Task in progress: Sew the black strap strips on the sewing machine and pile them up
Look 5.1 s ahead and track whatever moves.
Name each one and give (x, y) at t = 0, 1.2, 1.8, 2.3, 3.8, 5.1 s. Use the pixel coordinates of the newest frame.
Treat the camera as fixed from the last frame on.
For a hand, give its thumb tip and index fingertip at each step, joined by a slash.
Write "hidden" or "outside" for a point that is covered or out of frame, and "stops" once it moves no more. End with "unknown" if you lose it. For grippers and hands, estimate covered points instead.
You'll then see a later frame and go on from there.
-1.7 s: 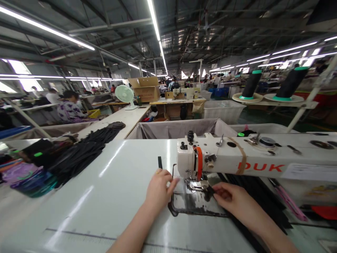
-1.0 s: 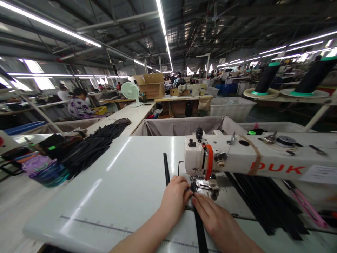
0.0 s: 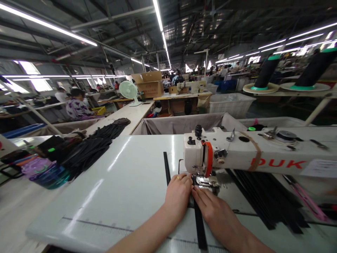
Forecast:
black strap strip: (199, 219) (194, 183) (193, 181) (194, 181) (196, 211) (197, 200)
right hand: (207, 203)/(192, 192) (206, 200)/(194, 194) (206, 197)/(195, 190) (205, 197)/(194, 191) (204, 209)/(191, 203) (207, 200)/(194, 197)

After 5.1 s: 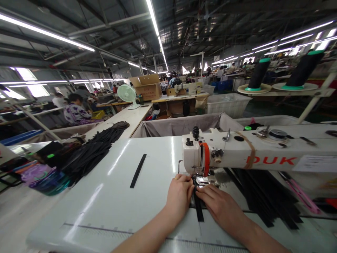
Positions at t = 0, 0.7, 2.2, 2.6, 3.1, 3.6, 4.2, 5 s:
black strap strip: (197, 200) (194, 181) (194, 179) (191, 178) (193, 180) (193, 179) (174, 174) (149, 166)
black strap strip: hidden hidden hidden hidden hidden hidden (233, 176) (202, 219)
left hand: (192, 184)/(196, 190) (193, 186)/(197, 191) (191, 181)/(195, 184) (191, 181)/(194, 183) (192, 181)/(196, 184) (191, 180)/(195, 183) (188, 177)/(193, 177) (197, 187)/(195, 184)
right hand: (207, 199)/(194, 196) (208, 200)/(195, 194) (207, 198)/(194, 192) (207, 198)/(194, 192) (207, 198)/(194, 192) (207, 198)/(194, 192) (232, 177)/(231, 173) (203, 206)/(191, 202)

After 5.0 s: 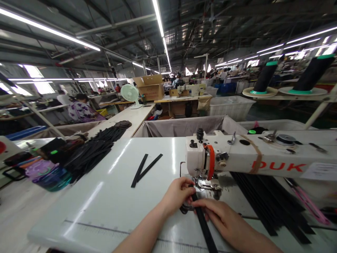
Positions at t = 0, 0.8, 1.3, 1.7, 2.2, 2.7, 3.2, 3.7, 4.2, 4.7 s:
black strap strip: (203, 223) (203, 226) (202, 225) (203, 222) (201, 207) (197, 191) (196, 185) (193, 183) (174, 165) (200, 213)
left hand: (198, 190)/(196, 186) (196, 188)/(199, 193) unknown
right hand: (205, 210)/(192, 205) (209, 207)/(194, 197) (209, 207)/(194, 197) (206, 202)/(194, 198) (210, 208)/(198, 207) (210, 205)/(197, 200) (206, 201)/(195, 194) (207, 202)/(196, 197) (208, 203)/(197, 198) (211, 209)/(195, 201)

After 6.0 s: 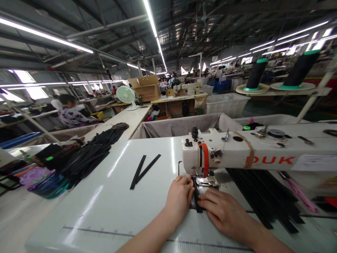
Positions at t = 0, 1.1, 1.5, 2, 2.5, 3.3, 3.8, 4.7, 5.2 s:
black strap strip: (197, 195) (194, 182) (194, 181) (180, 164) (156, 171) stops
black strap strip: hidden hidden hidden (247, 195) (215, 202) (199, 222) (199, 223) (199, 216) (198, 203)
left hand: (192, 187)/(196, 190) (194, 186)/(197, 189) (194, 186)/(197, 190) (190, 177)/(193, 178) (194, 184)/(192, 189) (190, 187)/(194, 180) (191, 187)/(194, 182) (191, 184)/(195, 183) (192, 186)/(196, 185)
right hand: (208, 206)/(197, 205) (207, 196)/(196, 188) (207, 196)/(196, 190) (245, 179)/(246, 178) (207, 202)/(211, 211) (210, 205)/(194, 198) (208, 203)/(194, 198) (205, 200)/(194, 197) (205, 205)/(198, 204)

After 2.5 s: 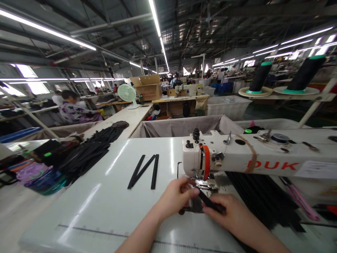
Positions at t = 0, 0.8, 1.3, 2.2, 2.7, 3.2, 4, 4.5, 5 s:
black strap strip: (213, 205) (197, 224) (197, 225) (196, 218) (197, 205) (194, 189) (193, 183) (194, 184) (181, 176)
left hand: (193, 185)/(190, 190) (189, 188)/(193, 182) (189, 188)/(193, 183) (189, 185)/(194, 185) (191, 188)/(194, 187) (192, 189)/(194, 188) (190, 188)/(195, 190) (191, 188)/(194, 191) (179, 179)/(184, 180)
right hand: (205, 205)/(209, 214) (208, 207)/(192, 199) (207, 206)/(193, 199) (203, 202)/(193, 199) (204, 208)/(196, 207) (202, 206)/(194, 199) (203, 200)/(194, 192) stops

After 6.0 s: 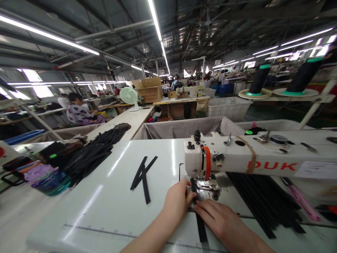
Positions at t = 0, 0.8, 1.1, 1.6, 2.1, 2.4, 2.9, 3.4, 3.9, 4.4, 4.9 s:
black strap strip: (200, 218) (199, 211) (199, 209) (197, 198) (195, 184) (195, 183) (196, 183) (196, 184) (196, 184) (168, 166) (150, 174)
black strap strip: hidden hidden hidden hidden hidden hidden hidden hidden hidden (227, 189) (219, 232)
left hand: (194, 194)/(193, 190) (194, 189)/(198, 197) (193, 189)/(196, 197) (193, 191)/(197, 196) (194, 191)/(198, 194) (194, 191)/(198, 194) (194, 192)/(199, 187) (194, 190)/(198, 189) (193, 189)/(198, 192) (174, 175)/(175, 182) (210, 198)/(206, 199)
right hand: (209, 214)/(194, 208) (210, 209)/(194, 202) (206, 207)/(194, 202) (208, 211)/(200, 214) (209, 199)/(197, 192) (210, 199)/(197, 191) (210, 200)/(197, 191) (211, 200)/(197, 191) (211, 200)/(198, 193) (228, 189)/(226, 188) (211, 220)/(212, 217)

